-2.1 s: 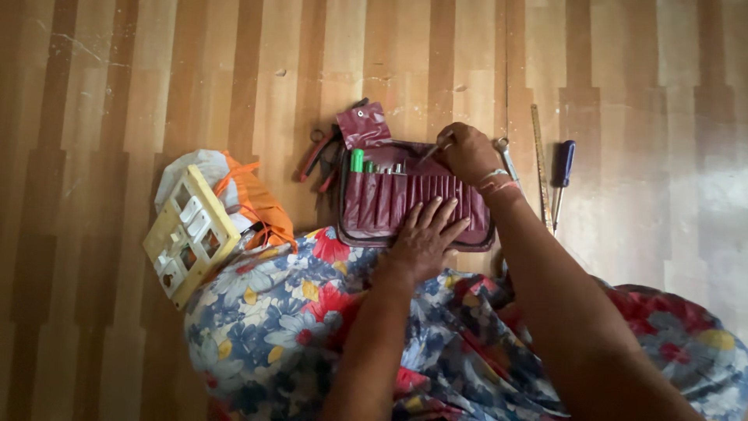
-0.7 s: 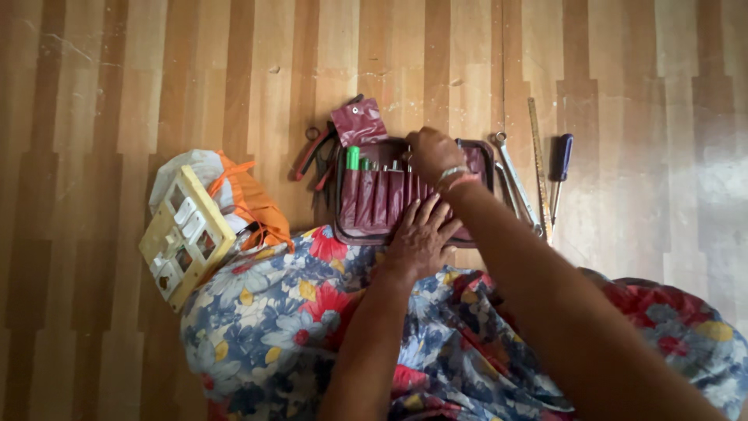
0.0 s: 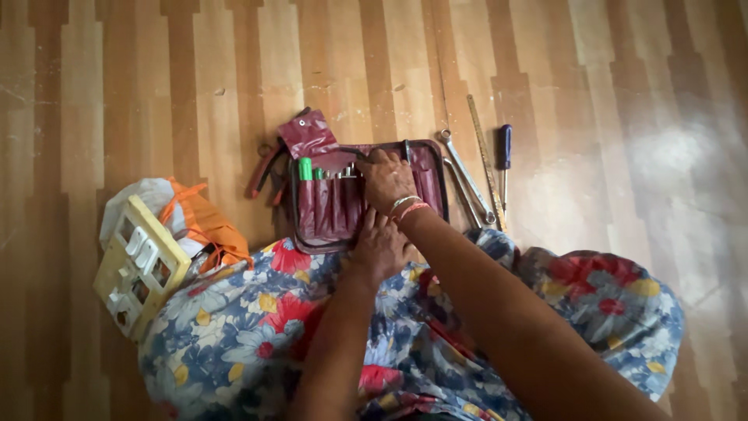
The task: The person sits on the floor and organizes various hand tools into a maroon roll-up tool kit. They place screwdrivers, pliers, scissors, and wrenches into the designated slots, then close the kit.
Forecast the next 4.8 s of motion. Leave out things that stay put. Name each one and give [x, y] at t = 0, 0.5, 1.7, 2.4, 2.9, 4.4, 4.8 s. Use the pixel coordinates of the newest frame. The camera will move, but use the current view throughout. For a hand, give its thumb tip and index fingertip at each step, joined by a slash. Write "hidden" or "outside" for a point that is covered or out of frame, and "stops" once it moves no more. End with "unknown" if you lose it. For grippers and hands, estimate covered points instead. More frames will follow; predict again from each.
maroon electrician kit case: [368, 196] [368, 196] [373, 194] [392, 195] [407, 190] [390, 185] [390, 185]
red-handled pliers: [273, 160] [273, 160] [273, 160] [273, 160] [273, 160] [291, 149] [322, 173]
blue-handled screwdriver: [505, 165] [505, 165] [505, 165] [505, 165] [505, 165] [464, 157] [447, 158]
left hand: [411, 248]/[403, 221] [417, 247]/[413, 218] [305, 184]/[292, 170] [364, 195]/[353, 179] [434, 242]/[416, 192] [306, 181]/[266, 148] [348, 205]/[305, 177]
right hand: [371, 178]/[356, 165] [374, 186]/[358, 165] [482, 189]/[498, 176] [437, 195]/[444, 185] [434, 195]/[440, 194] [465, 172]/[466, 163] [448, 175]/[450, 171]

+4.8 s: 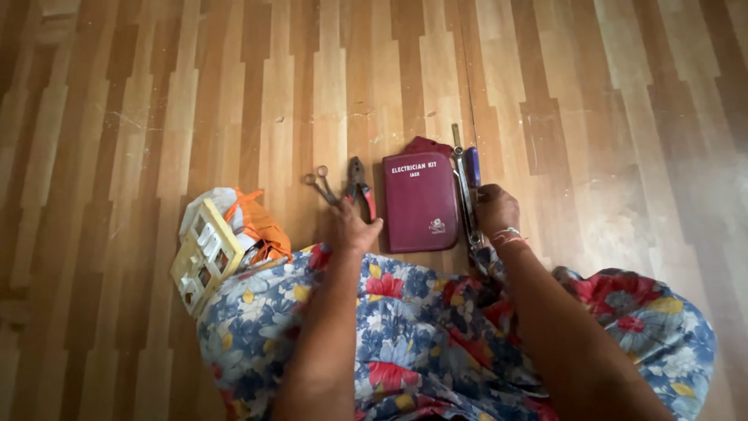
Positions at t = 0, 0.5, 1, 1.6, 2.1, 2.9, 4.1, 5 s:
maroon electrician kit case: [420, 202] [416, 204] [417, 202] [395, 213] stops
red-handled pliers: [358, 191] [351, 193] [341, 185] [312, 167] [372, 184] [495, 177] [472, 177] [477, 198]
metal scissors: [325, 189] [335, 187] [326, 182] [310, 185] [320, 191] stops
left hand: [380, 221]/[343, 194] [360, 225]/[329, 198] [355, 195]/[331, 201] [327, 182]/[328, 188] [383, 215]/[352, 194] [434, 259]/[432, 216] [423, 261]/[422, 218] [422, 266]/[419, 222]
right hand: [477, 195]/[480, 192] [440, 214]/[454, 217] [417, 214]/[431, 196] [399, 236]/[409, 208] [418, 236]/[435, 228] [505, 186]/[498, 188] [455, 180]/[462, 175] [463, 155]/[466, 154]

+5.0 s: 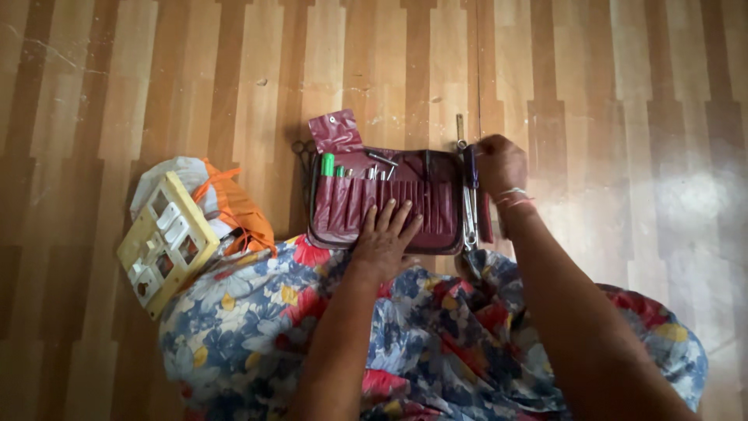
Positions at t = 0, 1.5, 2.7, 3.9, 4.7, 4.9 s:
small metal screwdriver bit: [382, 158] [386, 156] [390, 173] stops
red-handled pliers: [489, 199] [502, 179] stops
blue-handled screwdriver: [472, 179] [472, 179] [472, 179] [406, 97] [386, 107] [372, 127]
right hand: [475, 148]/[477, 146] [382, 140]/[379, 133] [508, 182]/[504, 176] [403, 96]/[423, 62] [383, 106]/[399, 74] [369, 130]/[387, 81]

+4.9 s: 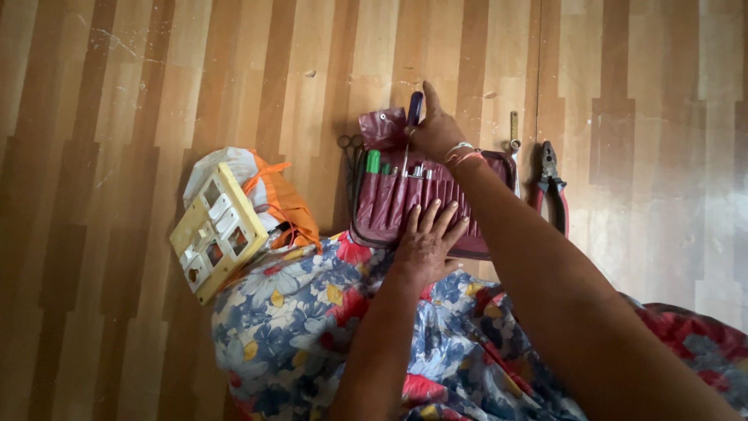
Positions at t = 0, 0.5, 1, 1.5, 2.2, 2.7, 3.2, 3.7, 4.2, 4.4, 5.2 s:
metal scissors: [349, 163] [349, 163] [336, 167] [323, 171] [466, 120] [457, 115] [453, 118] [446, 126] [436, 143] [436, 146] [437, 155]
blue-handled screwdriver: [411, 127] [411, 142] [407, 154] stops
right hand: [410, 131]/[431, 80] [406, 148]/[418, 114] [343, 166]/[338, 140] [323, 178]/[332, 142] [459, 130]/[462, 113] [448, 131]/[447, 114] [440, 136]/[438, 123] [435, 145]/[436, 134] [434, 167]/[441, 157] [434, 169]/[448, 162] [450, 172]/[455, 172]

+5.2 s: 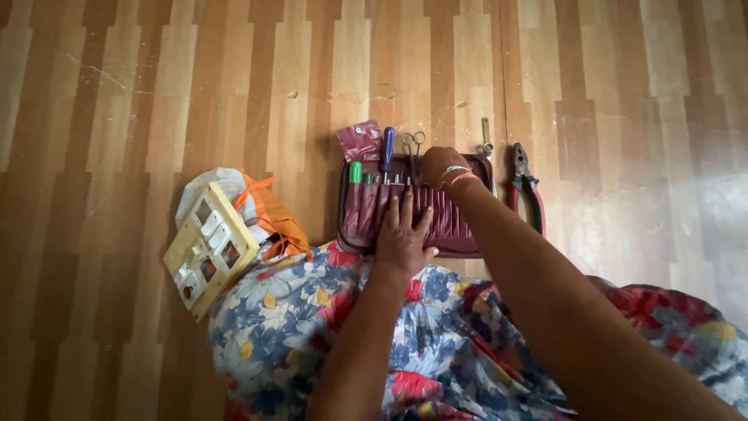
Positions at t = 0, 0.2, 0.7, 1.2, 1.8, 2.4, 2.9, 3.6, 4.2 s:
short steel wrench: hidden hidden hidden [496, 194] [504, 179] [494, 120] [464, 139] [451, 156] [466, 160]
right hand: [426, 173]/[431, 173] [416, 173]/[425, 173] [503, 209]/[501, 201] [518, 200]/[516, 198] [512, 199]/[516, 207] [481, 139]/[490, 127] [466, 165]/[471, 157] [448, 140]/[447, 110] [455, 135]/[458, 125]

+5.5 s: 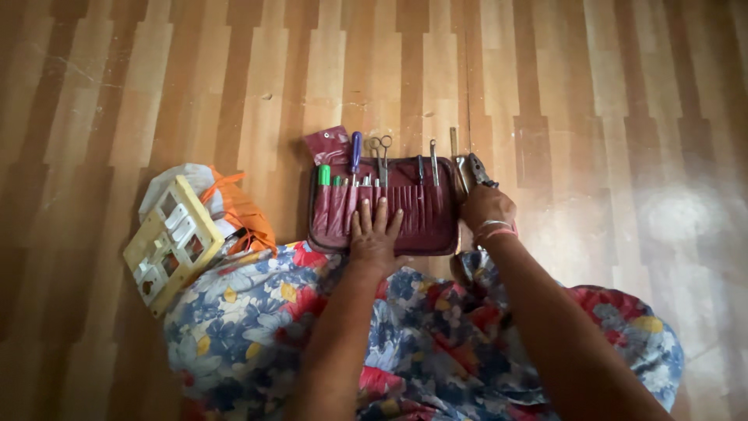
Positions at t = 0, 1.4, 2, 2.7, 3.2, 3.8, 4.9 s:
red-handled pliers: [484, 184] [490, 191] [505, 182] [415, 194] [424, 192] stops
long steel ring wrench: [466, 185] [436, 186] stops
yellowish hacksaw blade: [457, 181] [457, 181] [457, 181] [457, 181] [457, 181] [474, 187] [406, 195]
left hand: [410, 260]/[399, 207] [410, 258]/[399, 206] [411, 259]/[400, 208] [411, 261]/[397, 207] [409, 261]/[395, 207] [409, 261]/[395, 207] [400, 237]/[395, 217]
right hand: [464, 197]/[475, 201] [497, 186]/[500, 188] [490, 191]/[488, 198] [423, 205]/[416, 203] [458, 189]/[461, 189] [464, 206]/[481, 205] [408, 197]/[414, 191]

